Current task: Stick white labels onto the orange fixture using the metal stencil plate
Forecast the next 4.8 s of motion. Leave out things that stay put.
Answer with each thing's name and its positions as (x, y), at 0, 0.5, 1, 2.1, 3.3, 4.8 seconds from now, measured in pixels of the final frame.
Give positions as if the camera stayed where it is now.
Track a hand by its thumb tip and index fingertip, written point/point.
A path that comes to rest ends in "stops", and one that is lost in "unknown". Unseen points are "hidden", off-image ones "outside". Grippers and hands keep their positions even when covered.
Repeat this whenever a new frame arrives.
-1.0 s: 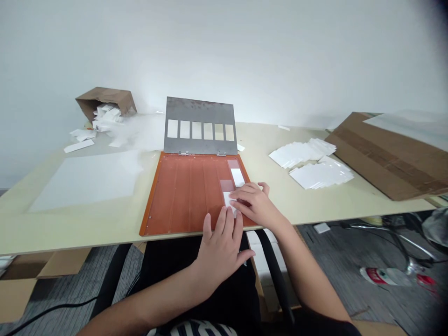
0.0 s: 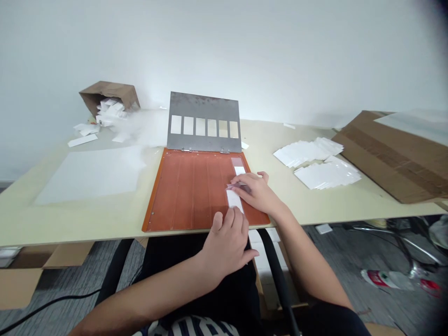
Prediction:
white label with clear film: (234, 199) (233, 200) (233, 200) (233, 200) (233, 201) (303, 172)
left hand: (257, 250)/(241, 216) (255, 250)/(243, 216) (254, 252)/(244, 217) (255, 251)/(243, 217) (248, 245)/(241, 218) (251, 243)/(254, 230)
right hand: (235, 186)/(233, 187) (241, 199)/(239, 206) (240, 200)/(235, 204) (240, 200)/(234, 204) (254, 200)/(240, 194) (302, 180)/(298, 178)

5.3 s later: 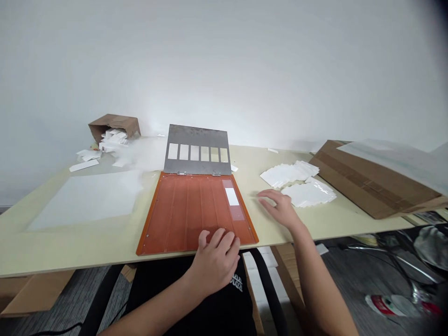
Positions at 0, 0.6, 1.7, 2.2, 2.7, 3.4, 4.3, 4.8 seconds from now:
white label with clear film: (232, 196) (232, 197) (232, 197) (232, 196) (232, 197) (238, 215) stops
left hand: (237, 254)/(238, 241) (247, 255)/(243, 240) (259, 233)/(239, 208) (261, 234)/(240, 212) (260, 233)/(240, 208) (276, 268)/(249, 233) (273, 271)/(249, 231) (271, 271)/(247, 230)
right hand: (262, 200)/(257, 198) (241, 206)/(236, 205) (236, 198)/(240, 206) (235, 196)/(234, 195) (235, 195)/(233, 195) (242, 211)/(239, 214) (241, 215)/(239, 215) (244, 210)/(238, 213)

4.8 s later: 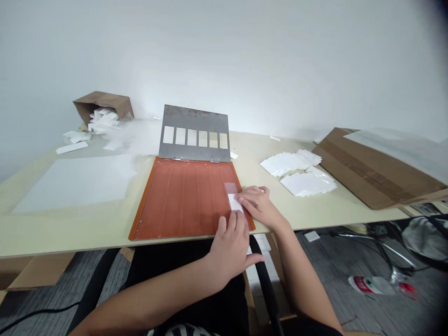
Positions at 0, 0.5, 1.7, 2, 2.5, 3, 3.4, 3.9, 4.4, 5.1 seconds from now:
right hand: (241, 197)/(235, 201) (239, 201)/(233, 194) (238, 195)/(233, 187) (238, 200)/(236, 203) (240, 202)/(235, 205) (241, 201)/(236, 202) (241, 198)/(235, 201) (241, 199)/(235, 201) (239, 202)/(235, 205) (240, 204)/(234, 205)

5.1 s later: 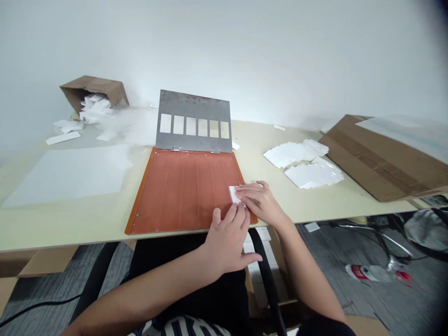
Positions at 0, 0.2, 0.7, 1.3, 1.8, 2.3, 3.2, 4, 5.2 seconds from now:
left hand: (264, 256)/(248, 213) (263, 255)/(248, 213) (260, 249)/(246, 209) (259, 250)/(247, 209) (256, 248)/(247, 209) (255, 249)/(247, 210) (256, 248)/(246, 209) (256, 245)/(245, 209) (253, 244)/(246, 210)
right hand: (242, 196)/(236, 198) (242, 195)/(235, 197) (241, 186)/(238, 190) (242, 185)/(239, 191) (242, 186)/(239, 191) (241, 186)/(239, 192) (241, 186)/(240, 192) (241, 187)/(240, 193) (243, 196)/(236, 199)

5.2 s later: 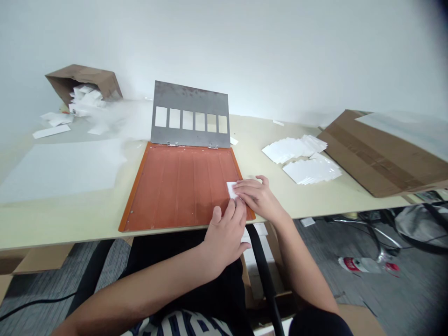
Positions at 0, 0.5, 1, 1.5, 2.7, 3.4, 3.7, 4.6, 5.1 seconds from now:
white label with clear film: (232, 190) (232, 191) (234, 191) (234, 191) (235, 192) (270, 145) (274, 148) hidden hidden
clear plastic film sheet: (61, 167) (61, 167) (61, 167) (61, 167) (61, 167) (61, 167) (61, 167) (54, 171) (75, 162)
left hand: (251, 240)/(243, 206) (250, 240)/(243, 208) (251, 242)/(244, 210) (253, 246)/(243, 209) (248, 248)/(243, 213) (104, 180)/(103, 167) (111, 185)/(106, 176) (85, 185)/(91, 193) outside/(27, 187)
right hand: (240, 192)/(234, 195) (241, 192)/(234, 196) (249, 193)/(238, 202) (249, 193)/(232, 197) (233, 189)/(237, 180) (270, 140)/(272, 150) (287, 140)/(283, 149) (269, 156)/(274, 150) (183, 175)/(184, 163)

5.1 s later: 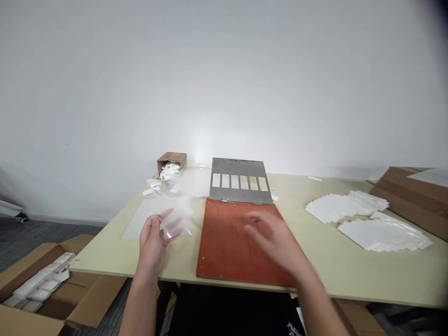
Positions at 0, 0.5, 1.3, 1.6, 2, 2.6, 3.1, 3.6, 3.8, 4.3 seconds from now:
clear plastic film sheet: (170, 210) (174, 192) (196, 219) (198, 212) (198, 212) (181, 211) (160, 216) (156, 215) (157, 215) (164, 210)
left hand: (159, 214)/(160, 225) (164, 208)/(166, 217) (194, 229)/(200, 221) (197, 229)/(204, 227) (201, 230)/(206, 229) (200, 233)/(198, 241) (203, 232)/(206, 229) (205, 233)/(206, 229) (205, 233)/(206, 230) (205, 232)/(208, 235)
right hand: (250, 225)/(247, 216) (200, 214)/(201, 206) (212, 227)/(206, 227) (212, 226)/(206, 226) (213, 224)/(212, 222) (212, 234)/(206, 238) (211, 235)/(208, 227) (209, 235)/(206, 230) (210, 233)/(205, 231) (220, 227)/(215, 229)

